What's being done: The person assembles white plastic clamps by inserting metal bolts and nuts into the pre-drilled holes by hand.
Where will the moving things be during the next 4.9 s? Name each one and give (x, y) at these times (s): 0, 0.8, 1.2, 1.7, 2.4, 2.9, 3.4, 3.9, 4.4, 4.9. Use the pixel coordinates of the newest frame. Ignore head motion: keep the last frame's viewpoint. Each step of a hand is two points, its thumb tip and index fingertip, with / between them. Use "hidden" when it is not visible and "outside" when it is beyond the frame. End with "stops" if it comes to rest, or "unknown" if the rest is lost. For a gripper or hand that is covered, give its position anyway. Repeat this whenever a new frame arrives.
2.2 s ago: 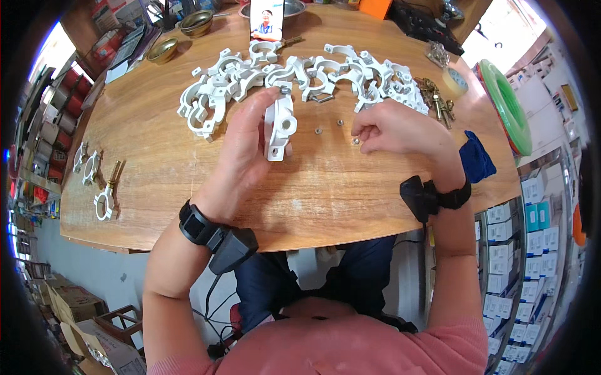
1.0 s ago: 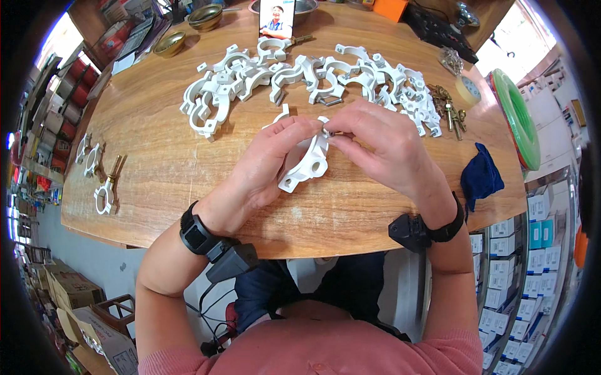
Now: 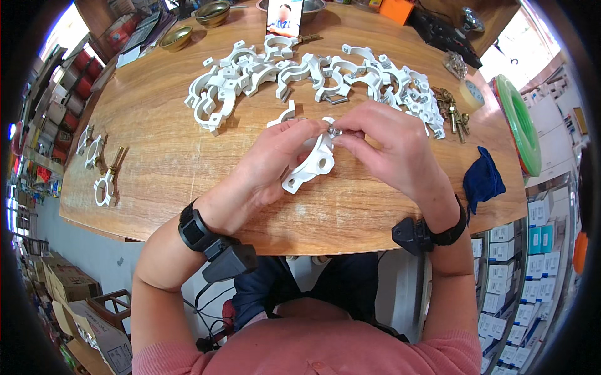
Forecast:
white plastic ring clamp with bolt: (311, 158) (309, 163) (311, 160) (316, 160) (325, 134) (324, 133) (327, 135) (325, 132) (328, 129) (327, 126)
small silver metal nut: (335, 132) (335, 136) (336, 132) (340, 128) (353, 114) (348, 116) (355, 122) (350, 118) (349, 113) (352, 109)
left hand: (318, 123)/(327, 133) (319, 124)/(330, 136) (317, 124)/(328, 136) (323, 123)/(335, 133) (328, 153)/(340, 115) (329, 159)/(336, 115) (332, 159)/(339, 119) (332, 155)/(338, 120) (334, 146)/(339, 114) (338, 147)/(342, 115)
right hand: (344, 141)/(342, 126) (345, 144)/(345, 131) (347, 140)/(341, 127) (349, 136)/(345, 118) (360, 123)/(361, 106) (366, 126)/(360, 111) (362, 133)/(366, 115) (358, 130)/(363, 113) (362, 122)/(361, 106) (364, 119)/(366, 111)

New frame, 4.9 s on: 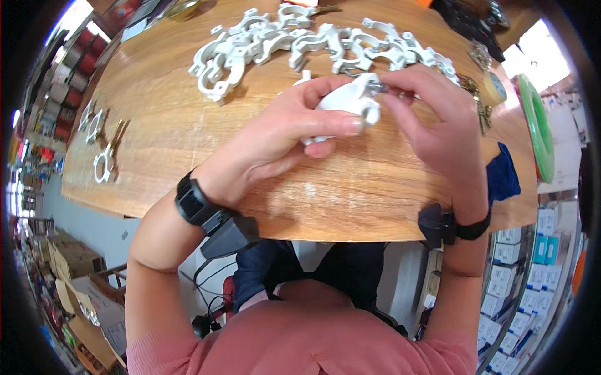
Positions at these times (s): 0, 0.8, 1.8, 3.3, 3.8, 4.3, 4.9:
small silver metal nut: (377, 87) (372, 92) (372, 93) (368, 89) (369, 85) (366, 84) (371, 98)
left hand: (360, 129)/(363, 92) (359, 133)/(359, 90) (357, 139)/(356, 90) (359, 137)/(351, 87) (362, 135)/(353, 86) (361, 133)/(350, 85) (359, 152)/(357, 96)
right hand: (388, 99)/(392, 91) (385, 106)/(389, 90) (382, 109)/(387, 91) (389, 101)/(383, 83) (385, 101)/(387, 84) (385, 105)/(379, 80) (382, 110)/(384, 93)

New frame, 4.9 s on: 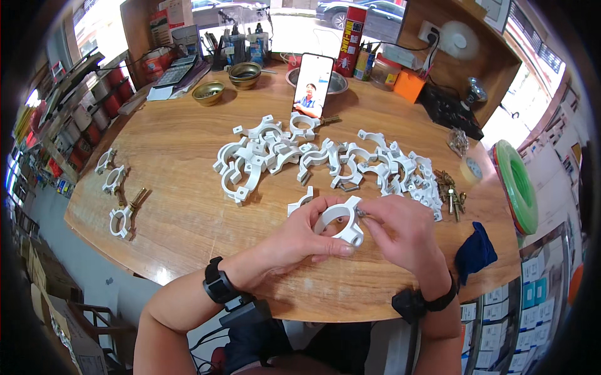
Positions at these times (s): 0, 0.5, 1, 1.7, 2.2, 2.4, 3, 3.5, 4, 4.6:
small silver metal nut: (360, 212) (362, 209) (362, 212) (360, 208) (359, 210) (361, 208) (360, 208) (360, 207) (360, 205) (352, 199)
left hand: (348, 254)/(349, 208) (351, 247)/(350, 206) (354, 250)/(350, 210) (353, 247)/(347, 205) (351, 248)/(347, 205) (353, 247)/(348, 205) (350, 250)/(346, 204) (353, 249)/(349, 205) (351, 246)/(346, 201) (347, 241)/(343, 195)

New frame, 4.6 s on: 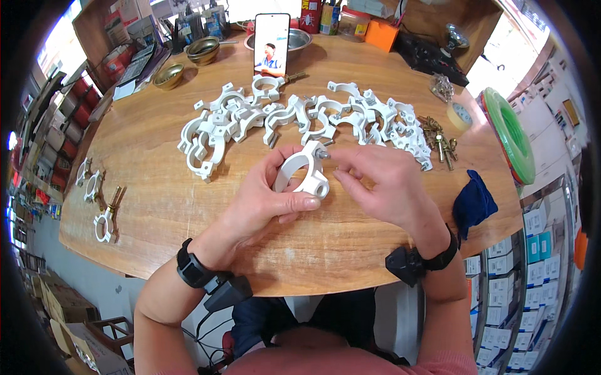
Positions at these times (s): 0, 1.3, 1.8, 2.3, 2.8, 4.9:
white plastic ring clamp with bolt: (301, 172) (302, 177) (302, 173) (309, 182) (309, 183) (311, 158)
small silver metal nut: (320, 154) (319, 157) (323, 155) (331, 164) (334, 160) hidden
left hand: (318, 202)/(311, 152) (321, 207)/(309, 156) (324, 203)/(310, 152) (326, 212)/(321, 165) (333, 220)/(313, 155) (280, 145)/(300, 138)
right hand: (345, 172)/(338, 156) (340, 175)/(335, 162) (340, 170)/(338, 160) (341, 172)/(342, 159) (332, 174)/(339, 168) (331, 160)/(330, 157)

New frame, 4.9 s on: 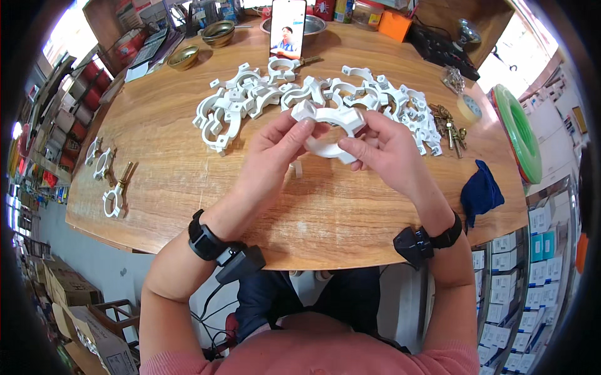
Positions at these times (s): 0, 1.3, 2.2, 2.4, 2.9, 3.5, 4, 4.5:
white plastic ring clamp with bolt: (327, 132) (308, 125) (310, 128) (311, 132) (323, 140) (316, 144) (265, 111) (276, 107)
left hand: (298, 117)/(316, 113) (284, 110)/(298, 114) (290, 109)/(306, 105) (292, 111)/(309, 105) (309, 127)/(322, 110) (300, 124)/(315, 115) (236, 90)/(259, 80) (247, 84)/(277, 79)
right hand: (346, 134)/(345, 133) (333, 145)/(338, 145) (330, 151)/(330, 146) (329, 156)/(328, 148) (345, 126)/(337, 124) (346, 128)/(337, 124) (369, 129)/(368, 124) (308, 139)/(313, 131)

